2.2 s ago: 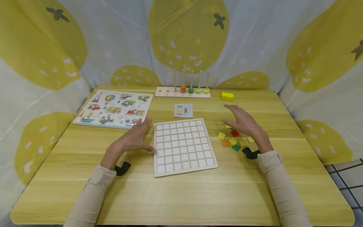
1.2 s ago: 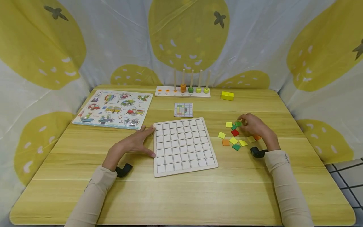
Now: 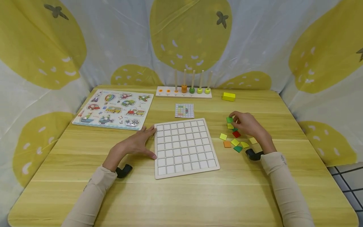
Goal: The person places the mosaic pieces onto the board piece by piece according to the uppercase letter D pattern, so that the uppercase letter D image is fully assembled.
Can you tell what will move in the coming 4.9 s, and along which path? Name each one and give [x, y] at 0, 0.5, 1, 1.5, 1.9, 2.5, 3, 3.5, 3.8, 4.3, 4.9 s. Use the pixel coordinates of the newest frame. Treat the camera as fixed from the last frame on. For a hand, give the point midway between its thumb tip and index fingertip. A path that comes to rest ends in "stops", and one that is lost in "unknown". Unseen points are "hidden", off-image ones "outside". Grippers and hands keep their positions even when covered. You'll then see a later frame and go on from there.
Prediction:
green square tile: [230, 120] [213, 119] [198, 119] [183, 125] [174, 129] [169, 131] stops
right hand: [227, 121] [210, 120] [196, 119] [181, 126] [172, 130] [167, 131] [165, 132] [165, 132] [165, 132] [178, 129] [202, 126]

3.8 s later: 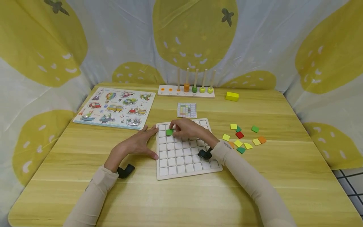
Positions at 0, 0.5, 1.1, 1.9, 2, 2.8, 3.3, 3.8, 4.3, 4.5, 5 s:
green square tile: [255, 129] [255, 129] [255, 129] hidden hidden [255, 130] [254, 129] [243, 122] [232, 122] [225, 122] [214, 122]
right hand: [167, 132] [181, 129] [205, 127] [239, 123] [244, 124] [253, 131] [251, 130] [241, 124] [229, 123] [224, 123] [212, 123]

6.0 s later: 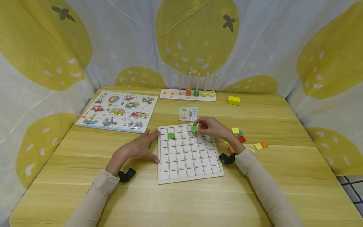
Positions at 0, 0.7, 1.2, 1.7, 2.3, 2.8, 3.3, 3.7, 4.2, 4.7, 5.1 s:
green square tile: [194, 129] [184, 132] [180, 133] stops
right hand: [192, 129] [181, 133] [177, 134] [176, 135] [175, 136] [175, 135] [177, 135] [191, 132] [211, 126] [227, 122] [232, 129]

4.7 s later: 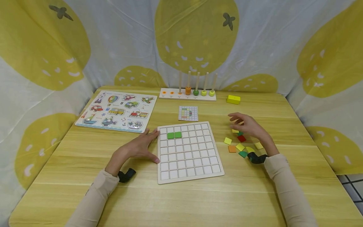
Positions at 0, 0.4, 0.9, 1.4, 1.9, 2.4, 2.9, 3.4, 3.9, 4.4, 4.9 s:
yellow square tile: [235, 131] [235, 131] [235, 129] [235, 127] [230, 123] [217, 124] [210, 125] [202, 126] [195, 130] [191, 131] [186, 133]
right hand: [226, 122] [232, 128] [233, 131] [233, 129] [228, 124] [216, 125] [208, 125] [200, 127] [193, 131] [188, 133] [184, 134]

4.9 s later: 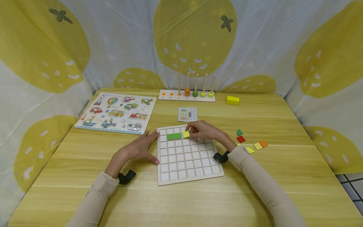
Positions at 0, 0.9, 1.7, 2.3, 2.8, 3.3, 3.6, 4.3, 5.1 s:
teal rounded tile: [239, 132] [239, 132] [239, 132] [239, 132] [239, 132] [239, 132] [238, 131] [236, 130] [233, 126]
right hand: [184, 135] [182, 135] [185, 135] [216, 127] [234, 129] [236, 132] [236, 132] [233, 129] [231, 125]

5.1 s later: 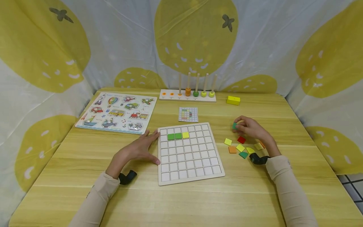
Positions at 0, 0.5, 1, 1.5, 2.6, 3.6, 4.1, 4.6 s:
teal rounded tile: [234, 126] [224, 127] [216, 127] [209, 130] [197, 138] [193, 141] stops
right hand: [232, 125] [222, 127] [214, 127] [207, 130] [195, 137] [189, 139] [189, 139] [195, 137]

